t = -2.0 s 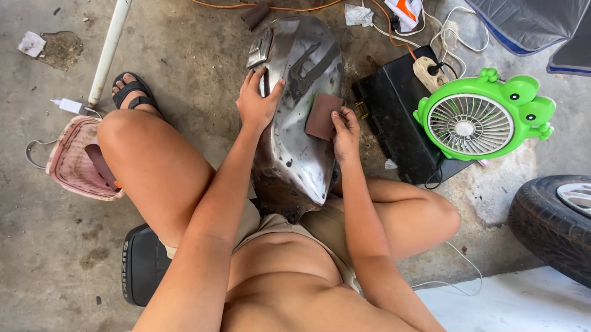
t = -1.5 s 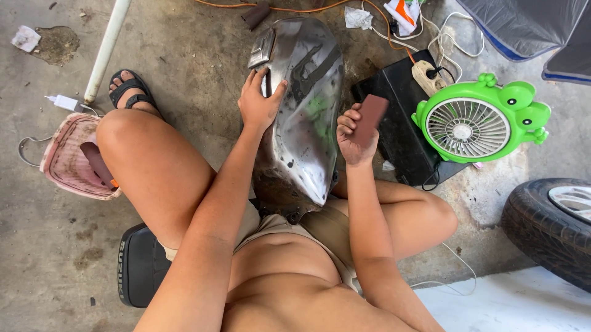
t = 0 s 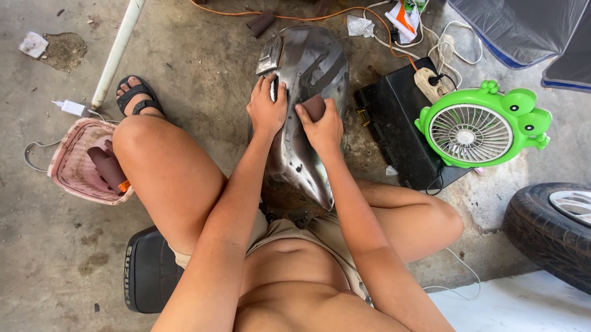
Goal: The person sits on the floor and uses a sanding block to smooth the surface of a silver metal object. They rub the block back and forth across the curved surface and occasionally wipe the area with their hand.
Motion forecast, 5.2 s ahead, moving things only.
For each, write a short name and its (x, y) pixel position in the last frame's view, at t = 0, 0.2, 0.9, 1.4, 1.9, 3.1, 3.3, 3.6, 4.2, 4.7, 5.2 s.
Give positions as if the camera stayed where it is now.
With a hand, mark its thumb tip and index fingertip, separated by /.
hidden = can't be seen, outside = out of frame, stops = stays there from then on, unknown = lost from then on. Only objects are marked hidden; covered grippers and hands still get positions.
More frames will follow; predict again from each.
reddish-brown sandpaper block: (314, 109) (315, 89) (307, 112) (306, 114) (311, 109) (318, 98) (318, 111) (319, 108) (319, 104) (321, 94) (324, 96)
right hand: (298, 104)/(319, 104) (298, 86)/(319, 87) (292, 106)/(312, 110) (290, 108)/(312, 112) (295, 102)/(318, 107) (301, 93)/(325, 96) (301, 104)/(327, 104) (301, 103)/(326, 106) (303, 96)/(326, 100) (305, 87)/(328, 90) (308, 91)/(333, 94)

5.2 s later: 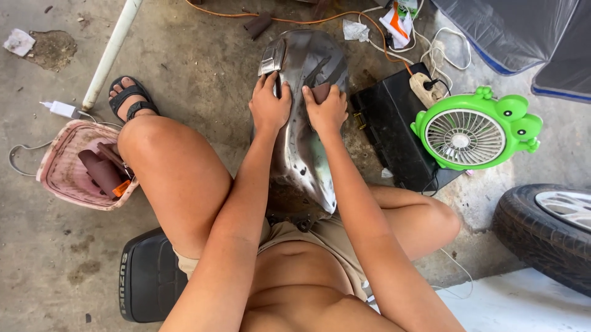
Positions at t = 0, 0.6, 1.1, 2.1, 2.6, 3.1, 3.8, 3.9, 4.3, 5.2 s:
reddish-brown sandpaper block: (320, 94) (318, 106) (319, 112) (315, 102) (316, 97) (315, 96) (313, 114) (314, 102) (313, 109) (312, 103)
right hand: (305, 89)/(328, 91) (302, 99)/(326, 101) (303, 103)/(323, 106) (302, 94)/(310, 95) (303, 86)/(309, 90) (305, 87)/(309, 94) (300, 102)/(306, 109) (301, 93)/(307, 99) stops

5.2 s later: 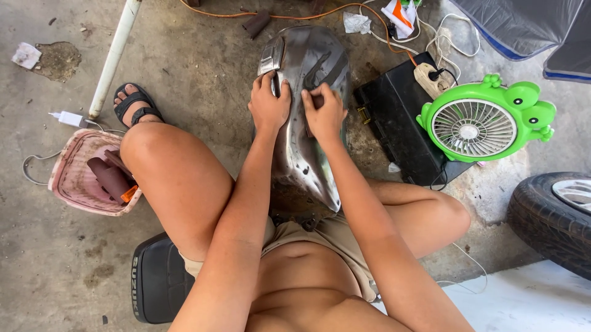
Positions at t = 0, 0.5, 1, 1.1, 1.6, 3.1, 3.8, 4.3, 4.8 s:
reddish-brown sandpaper block: (317, 101) (316, 92) (316, 94) (313, 105) (309, 116) (314, 114) (310, 90) (313, 90) (315, 98)
right hand: (303, 93)/(311, 99) (303, 84)/(310, 90) (304, 85)/(312, 91) (300, 96)/(308, 101) (295, 104)/(304, 110) (299, 103)/(307, 109) (298, 82)/(306, 87) (300, 80)/(307, 85) (302, 86)/(310, 92)

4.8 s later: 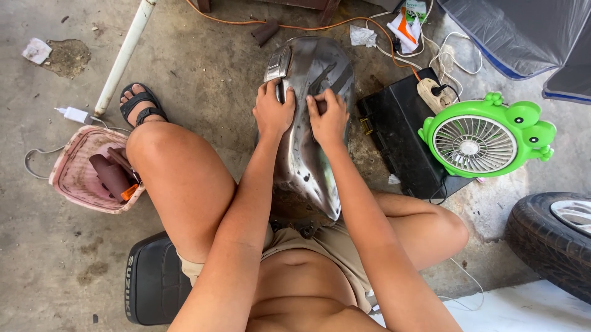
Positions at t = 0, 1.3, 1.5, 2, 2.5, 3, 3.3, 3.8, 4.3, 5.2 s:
reddish-brown sandpaper block: (321, 107) (324, 107) (328, 120) (329, 120) (327, 116) (324, 102) (322, 85) (324, 95) (324, 100) (323, 94)
right hand: (309, 94)/(316, 100) (312, 97)/(319, 103) (316, 108)/(322, 114) (316, 105)/(322, 110) (314, 104)/(323, 109) (309, 94)/(319, 98) (308, 78)/(318, 83) (310, 82)/(320, 86) (313, 90)/(321, 93) (312, 87)/(321, 89)

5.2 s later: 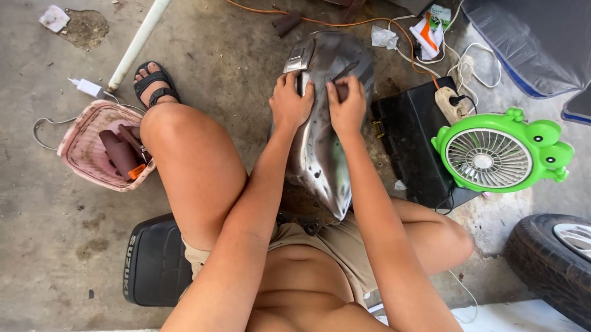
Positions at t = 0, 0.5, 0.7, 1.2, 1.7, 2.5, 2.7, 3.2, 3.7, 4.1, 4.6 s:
reddish-brown sandpaper block: (342, 92) (343, 90) (345, 113) (347, 119) (346, 122) (342, 93) (345, 122) (338, 115) (331, 123) (333, 126) (332, 130)
right hand: (331, 84)/(339, 87) (331, 81)/(339, 84) (333, 101)/(340, 105) (335, 106)/(341, 112) (334, 109)/(341, 112) (330, 86)/(337, 88) (334, 110)/(340, 113) (326, 106)/(334, 109) (320, 110)/(327, 113) (322, 113)/(329, 121) (320, 113)/(328, 125)

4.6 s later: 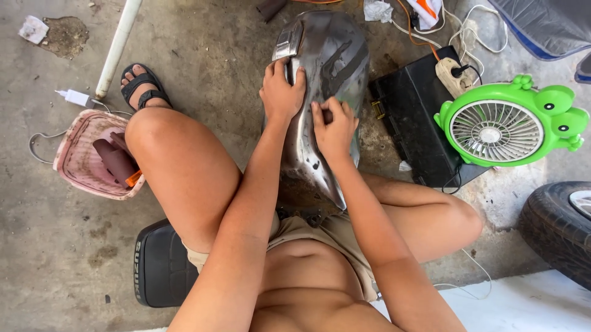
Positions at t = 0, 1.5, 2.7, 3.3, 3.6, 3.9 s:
reddish-brown sandpaper block: (327, 115) (330, 80) (372, 123) (349, 117) stops
left hand: (301, 68)/(287, 58) (300, 67)/(287, 60) (302, 71)/(285, 60) (315, 76)/(296, 56) (314, 85)/(298, 53) (315, 106)/(295, 65)
right hand: (313, 99)/(323, 110) (317, 68)/(324, 77) (380, 114)/(375, 105) (352, 111)/(360, 99) stops

